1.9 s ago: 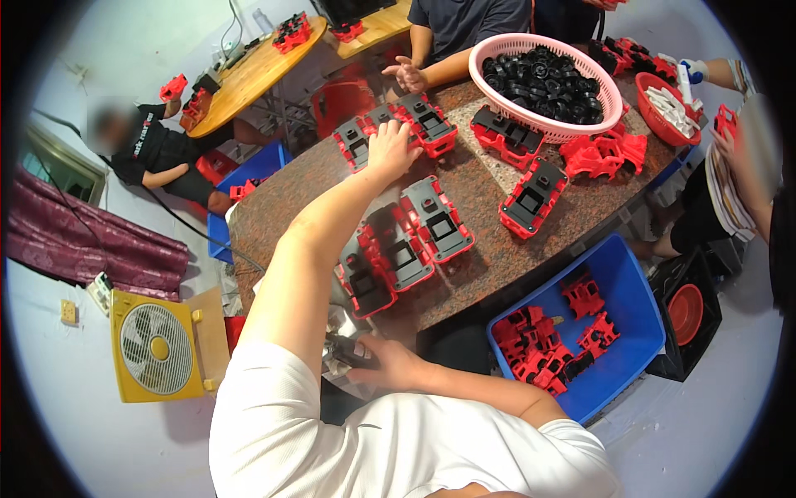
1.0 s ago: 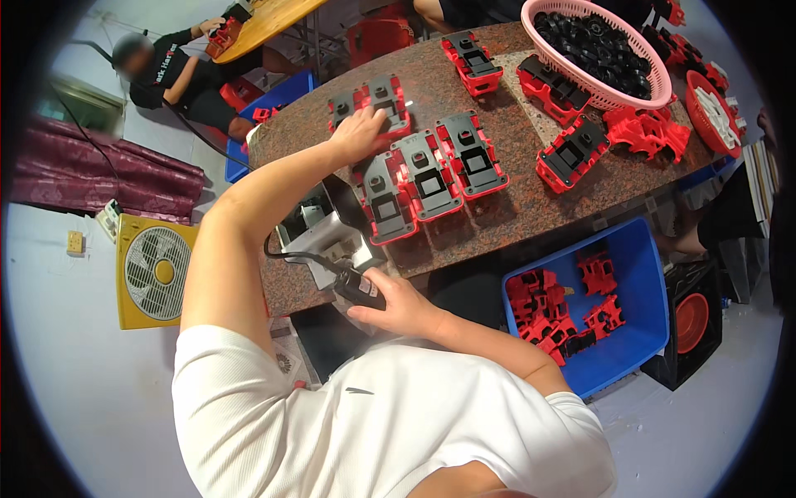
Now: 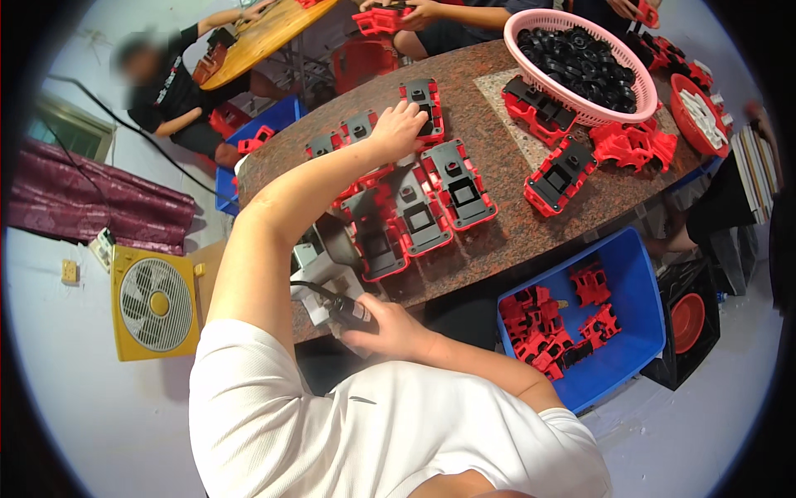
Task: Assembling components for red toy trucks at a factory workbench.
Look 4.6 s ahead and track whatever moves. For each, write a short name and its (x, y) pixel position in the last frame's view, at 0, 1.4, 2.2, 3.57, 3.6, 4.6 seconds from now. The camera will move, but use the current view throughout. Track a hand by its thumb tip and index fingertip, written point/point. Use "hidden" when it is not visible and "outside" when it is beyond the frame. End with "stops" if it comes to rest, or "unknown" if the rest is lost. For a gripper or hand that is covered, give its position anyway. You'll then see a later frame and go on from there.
black electric screwdriver: (352, 312) (401, 273) (344, 300) (364, 314) (362, 315) (276, 285)
red toy truck with black chassis: (323, 148) (323, 148) (264, 209) (236, 296) (236, 296) (240, 323)
red toy truck with black chassis: (361, 128) (361, 128) hidden (318, 146) (305, 149) (225, 287)
red toy truck with black chassis: (423, 110) (364, 151) (364, 151) (364, 151) (364, 151) hidden
left hand: (421, 142)/(421, 118) (248, 231)/(244, 223) (259, 249)/(244, 233) (307, 154)/(291, 133) (291, 151)/(274, 136) (296, 327)/(274, 314)
right hand: (346, 338)/(358, 312) (388, 260)/(390, 228) (328, 288)/(333, 274) (339, 318)/(349, 286) (339, 318)/(354, 290) (256, 285)/(268, 265)

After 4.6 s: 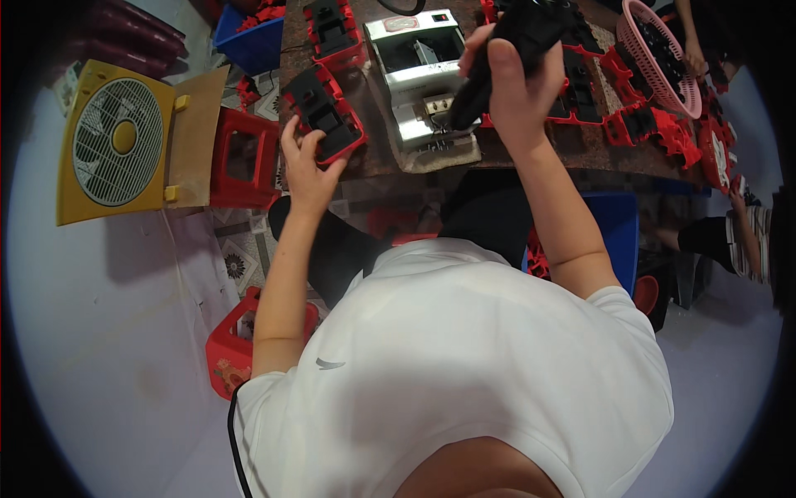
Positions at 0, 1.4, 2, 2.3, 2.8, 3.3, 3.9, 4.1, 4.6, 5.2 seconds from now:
black electric screwdriver: (507, 56) (487, 72) (446, 85) (435, 87) (419, 77) (385, 77) (478, 77) (457, 71) (373, 98) (430, 73)
red toy truck with black chassis: (323, 112) (337, 128) (339, 133) (332, 138) (328, 140) (329, 135) (334, 134) (334, 134) (319, 138) (323, 139)
left hand: (347, 158)/(325, 133) (314, 115)/(304, 91) (335, 81)/(326, 78) (329, 97)/(307, 78) (325, 97)/(316, 91) stops
right hand: (477, 43)/(498, 31) (444, 77)/(479, 51) (445, 42)/(446, 13) (441, 66)/(434, 30) (376, 78)/(402, 37) (385, 69)/(385, 20) (467, 89)/(471, 42) (457, 46)/(456, 20) (346, 113)/(363, 74) (418, 65)/(413, 22)

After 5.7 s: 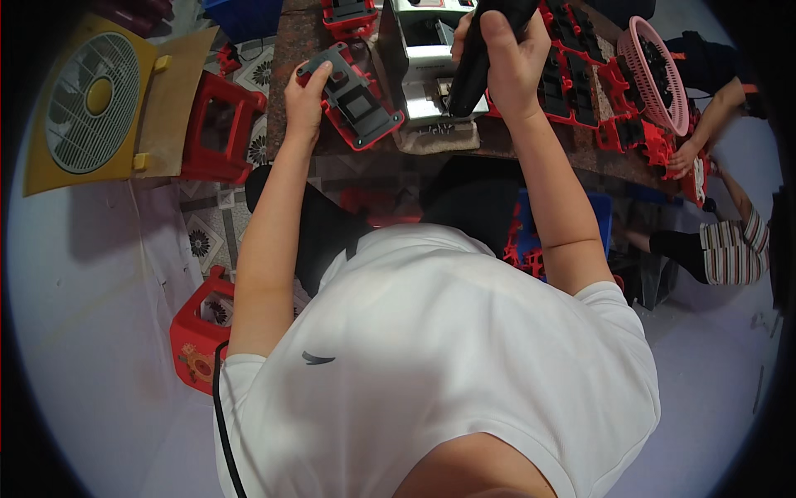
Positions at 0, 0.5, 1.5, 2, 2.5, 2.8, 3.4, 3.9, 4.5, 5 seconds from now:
black electric screwdriver: (483, 52) outside (500, 26) (462, 28) outside outside (571, 29) (551, 72) (554, 78) (532, 63)
red toy truck with black chassis: (352, 97) (356, 98) (352, 99) (353, 100) (361, 101) (360, 102) (357, 31) stops
red toy truck with black chassis: (350, 15) (350, 15) (350, 15) (350, 15) (349, 8) (349, 4) outside (305, 45) (252, 25) (316, 91)
left hand: (326, 63)/(324, 59) (335, 64)/(331, 59) (330, 66)/(326, 60) (329, 66)/(326, 59) (338, 65)/(335, 67) (337, 66)/(334, 69) (336, 4)/(309, 9) (275, 45)/(304, 33) (244, 31)/(256, 17) (305, 96)/(296, 90)
right hand: (501, 12)/outside outside (490, 19)/outside outside outside outside (566, 18)/(565, 1) (514, 71)/(544, 41) (536, 88)/(544, 42) (502, 55)/(525, 27)

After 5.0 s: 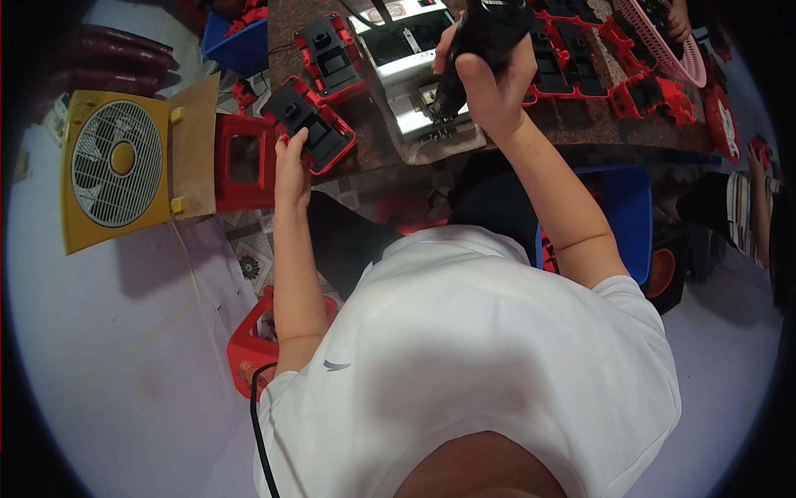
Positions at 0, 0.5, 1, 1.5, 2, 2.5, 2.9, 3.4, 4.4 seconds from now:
black electric screwdriver: (479, 52) (397, 65) (389, 57) (343, 58) (472, 50) (377, 86) (318, 112) (428, 46) (249, 70)
red toy truck with black chassis: (310, 124) (331, 131) (332, 131) (331, 132) (331, 131) (329, 130) (315, 127) (334, 129) (340, 131)
left hand: (305, 129)/(298, 124) (334, 134)/(314, 123) (338, 134)/(316, 125) (336, 135)/(316, 124) (338, 135)/(316, 123) (340, 135)/(316, 124) (344, 136)/(315, 124) (340, 134)/(318, 125) (347, 138)/(321, 118)
right hand: (441, 55)/(461, 14) (379, 57)/(373, 36) (347, 95)/(366, 28) (309, 76)/(322, 20) (465, 67)/(456, 12) (357, 89)/(357, 48) (291, 195)/(280, 107) (405, 48)/outside (216, 37)/(234, 5)

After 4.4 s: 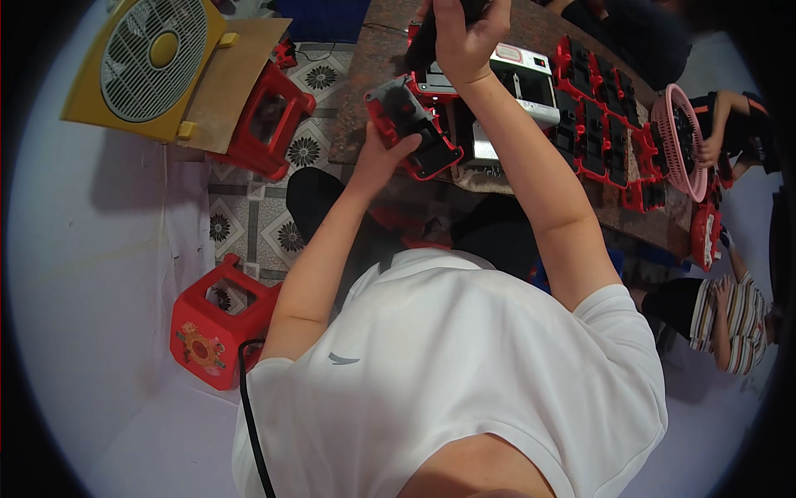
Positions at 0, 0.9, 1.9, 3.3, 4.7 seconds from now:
black electric screwdriver: (435, 31) (567, 94) (393, 35) (457, 25) (498, 146)
red toy truck with black chassis: (429, 72) (429, 72) (429, 72) (429, 72) outside
red toy truck with black chassis: (412, 127) (408, 129) (415, 129) (401, 133) outside
left hand: (416, 135)/(392, 107) (411, 135)/(392, 114) (418, 135)/(395, 111) (397, 144)/(391, 124) outside
right hand: outside (551, 80)/(567, 63) outside outside (497, 174)/(490, 151)

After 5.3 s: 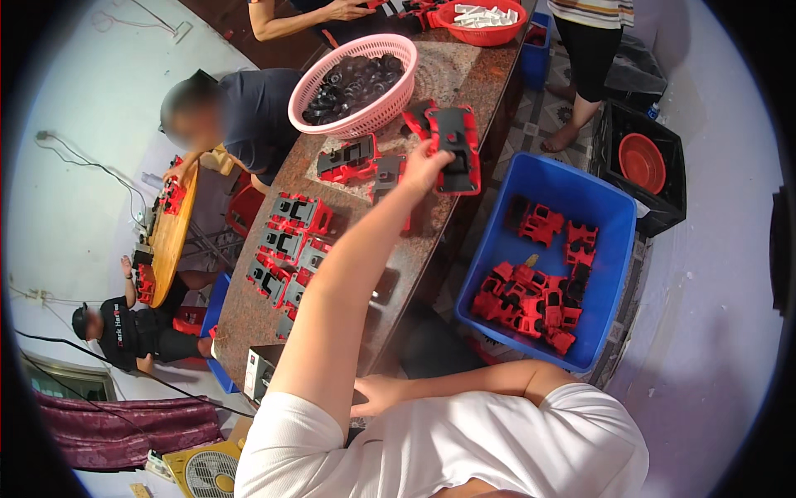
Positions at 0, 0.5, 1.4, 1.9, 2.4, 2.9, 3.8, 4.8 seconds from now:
black electric screwdriver: (357, 397) (348, 397) (327, 279) (328, 302) (311, 309) (260, 382) (256, 409) (248, 436)
red toy truck with black chassis: (455, 149) (441, 178) (430, 176) stops
red toy truck with black chassis: (294, 311) (294, 311) (294, 311) (292, 337) (227, 436) (270, 437) (296, 436) (307, 422)
red toy truck with black chassis: (313, 255) (313, 255) (313, 255) (314, 302) (236, 418) (271, 420) (251, 410) (251, 410)
left hand: (450, 155)/(444, 145) (428, 171)/(420, 154) (345, 336)/(313, 318) (344, 320)/(322, 311) (287, 436)/(247, 429) (304, 426)/(282, 419) (284, 438)/(268, 440) (291, 428)/(286, 421)
right hand: (347, 413)/(341, 388) (344, 412)/(337, 389) (311, 277)/(315, 273) (312, 295)/(315, 286) (290, 289)/(285, 274) (241, 382)/(238, 358) (263, 427)/(248, 409) (253, 451)/(235, 426)

